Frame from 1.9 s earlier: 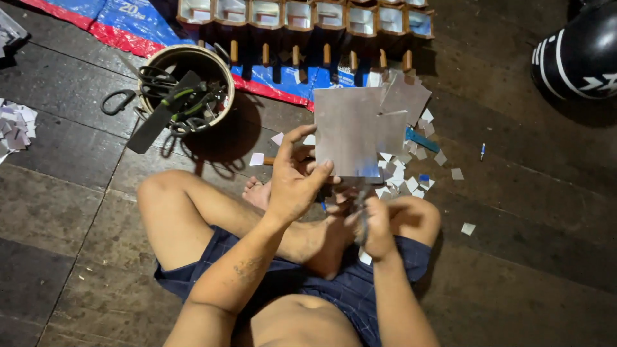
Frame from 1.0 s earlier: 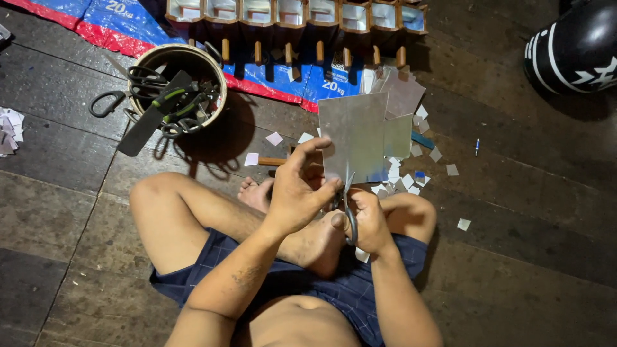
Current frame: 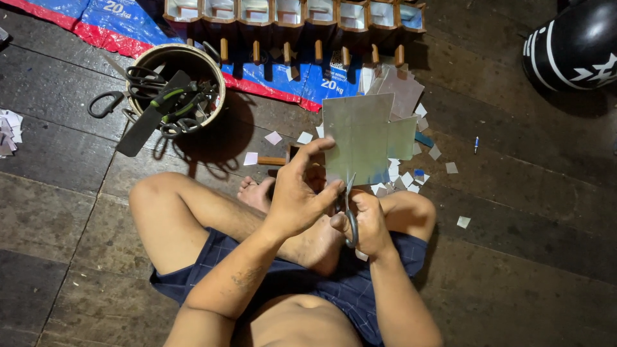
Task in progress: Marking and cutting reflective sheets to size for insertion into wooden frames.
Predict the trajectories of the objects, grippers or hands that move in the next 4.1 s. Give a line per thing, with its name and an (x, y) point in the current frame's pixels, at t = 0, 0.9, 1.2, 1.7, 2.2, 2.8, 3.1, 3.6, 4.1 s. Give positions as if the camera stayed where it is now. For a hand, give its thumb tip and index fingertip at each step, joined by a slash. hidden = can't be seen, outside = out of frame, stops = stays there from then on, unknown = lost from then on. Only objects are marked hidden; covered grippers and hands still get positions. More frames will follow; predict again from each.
reflective silver sheet: (363, 139) (363, 134) (359, 132) (352, 136) (332, 134) (338, 139) (339, 139) (344, 140) (347, 138)
left hand: (339, 186)/(333, 145) (341, 183)/(335, 139) (341, 182)/(334, 138) (333, 175)/(324, 148) (333, 165)/(325, 139) (339, 176)/(333, 146) (343, 180)/(335, 148) stops
right hand: (320, 222)/(331, 217) (315, 220)/(327, 209) (315, 215)/(328, 209) (314, 221)/(330, 216) (317, 231)/(322, 207) (327, 225)/(332, 212) (332, 224)/(331, 210) (334, 227)/(336, 214) (327, 226)/(336, 209)

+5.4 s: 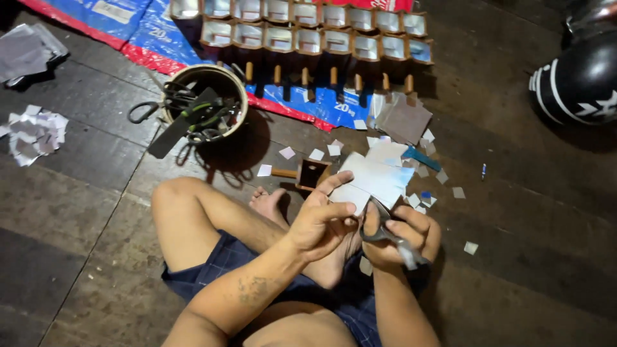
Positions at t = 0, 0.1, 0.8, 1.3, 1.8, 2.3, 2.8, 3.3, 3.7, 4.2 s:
reflective silver sheet: (374, 178) (370, 177) (347, 167) (353, 166) (358, 161) (361, 165) (361, 165) (362, 166) (369, 167) (371, 166)
dark-handled scissors: (393, 239) (413, 226) (397, 208) (367, 227) (350, 229) stops
left hand: (355, 209)/(352, 175) (359, 211)/(351, 172) (336, 202)/(308, 151) (321, 184)/(308, 162) (337, 188)/(329, 165) (341, 200)/(338, 168) (339, 204)/(337, 173) (339, 202)/(338, 171) stops
right hand: (368, 199)/(391, 229) (367, 202)/(400, 218) (374, 223)/(388, 203) (362, 239)/(347, 212) (325, 245)/(330, 223) (329, 237)/(330, 221) (332, 236)/(331, 223) (330, 238)/(332, 228) (324, 238)/(331, 229) (325, 240)/(331, 227)

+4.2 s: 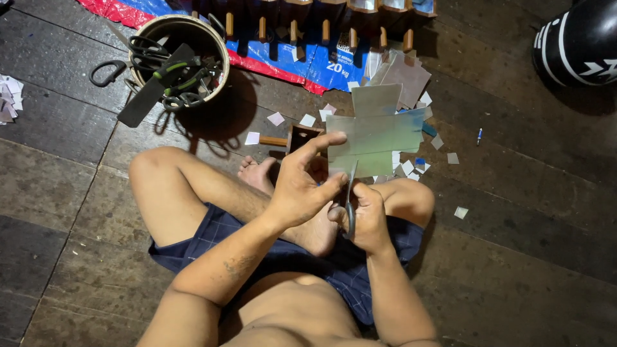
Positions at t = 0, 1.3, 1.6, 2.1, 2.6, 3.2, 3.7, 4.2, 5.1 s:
reflective silver sheet: (375, 133) (358, 149) (353, 152) (324, 114) (327, 120) stops
dark-handled scissors: (350, 200) (343, 204) (337, 203) (332, 204) (334, 203) (338, 199) (337, 201) (338, 199) (339, 195)
left hand: (341, 177)/(341, 137) (333, 177)/(332, 134) (329, 175)/(321, 132) (313, 141)/(290, 105) (314, 148)/(319, 129) (326, 160)/(320, 131) (328, 158)/(324, 135) (326, 164)/(324, 135) (328, 163)/(320, 129)
right hand: (323, 216)/(329, 200) (323, 215)/(329, 206) (316, 217)/(323, 203) (311, 221)/(317, 191) (312, 219)/(319, 179) (315, 217)/(318, 180) (314, 215)/(318, 182) (315, 214)/(319, 186) (317, 210)/(323, 181)

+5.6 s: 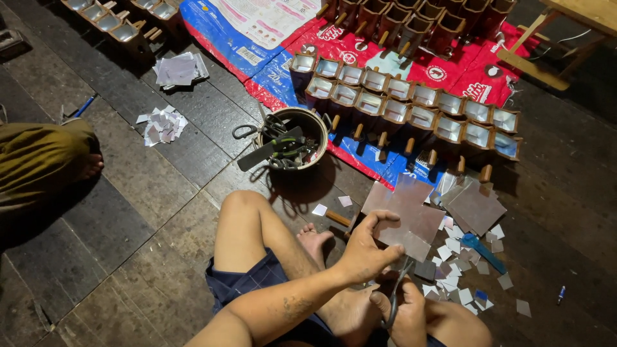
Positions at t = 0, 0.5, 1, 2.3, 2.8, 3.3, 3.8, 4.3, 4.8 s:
reflective silver sheet: (403, 215) (407, 216) (410, 220) (405, 214) (402, 213) (396, 210) (412, 215) (414, 217) (419, 218)
dark-handled scissors: (395, 291) (395, 292) (396, 292) (396, 289) (395, 288) (395, 285) (403, 284) (405, 285) (409, 289)
left hand: (398, 251)/(395, 220) (400, 255)/(399, 221) (401, 257)/(400, 217) (399, 252)/(398, 217) (395, 250)/(395, 215) (393, 246)/(393, 215) (404, 253)/(408, 219) (406, 255)/(409, 221) (410, 257)/(416, 222)
right hand: (372, 296)/(382, 274) (372, 296)/(383, 276) (372, 294)/(384, 277) (371, 293)/(383, 273) (370, 291)/(381, 272) (367, 290)/(377, 274) (381, 287)/(383, 281) (379, 284)/(383, 276) (387, 285)/(389, 281)

